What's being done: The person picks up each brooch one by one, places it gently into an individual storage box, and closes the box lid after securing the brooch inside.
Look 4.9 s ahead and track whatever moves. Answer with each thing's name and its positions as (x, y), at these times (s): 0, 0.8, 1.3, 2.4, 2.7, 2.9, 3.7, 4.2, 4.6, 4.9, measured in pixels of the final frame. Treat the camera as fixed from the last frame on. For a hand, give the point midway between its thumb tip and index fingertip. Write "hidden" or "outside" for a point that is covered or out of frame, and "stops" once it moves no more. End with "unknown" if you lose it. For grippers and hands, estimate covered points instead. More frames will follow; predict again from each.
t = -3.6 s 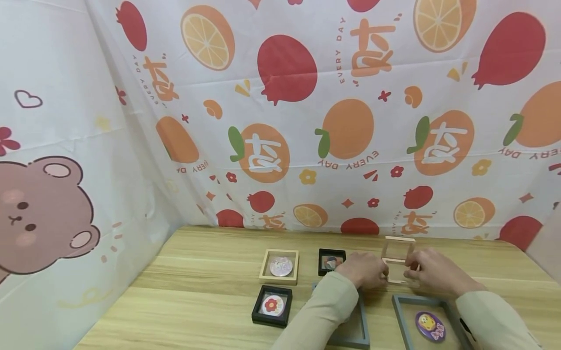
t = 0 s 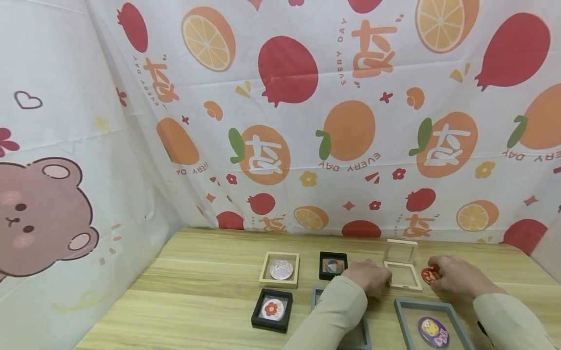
red and gold brooch: (430, 276) (425, 271) (421, 270) (416, 273) (415, 273) (413, 274) (403, 273) stops
right hand: (417, 278) (411, 276) (405, 277) (399, 279) (398, 280) (395, 280) (384, 278) (384, 278) (385, 277) (395, 269)

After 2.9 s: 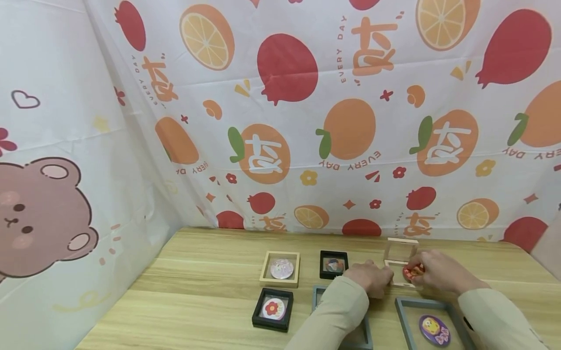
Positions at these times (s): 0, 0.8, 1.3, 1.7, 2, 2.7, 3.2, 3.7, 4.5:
red and gold brooch: (414, 272) (404, 271) stops
right hand: (396, 279) (385, 277) (385, 277) (386, 276) (396, 267) (402, 244) (399, 240) (395, 240) (396, 251)

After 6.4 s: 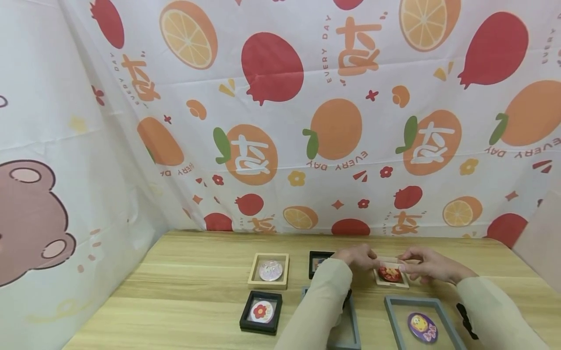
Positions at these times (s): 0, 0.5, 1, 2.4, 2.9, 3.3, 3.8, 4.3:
left hand: (366, 264) (367, 268) (367, 268) (365, 281) stops
right hand: (386, 267) (385, 271) (386, 272) (386, 276) stops

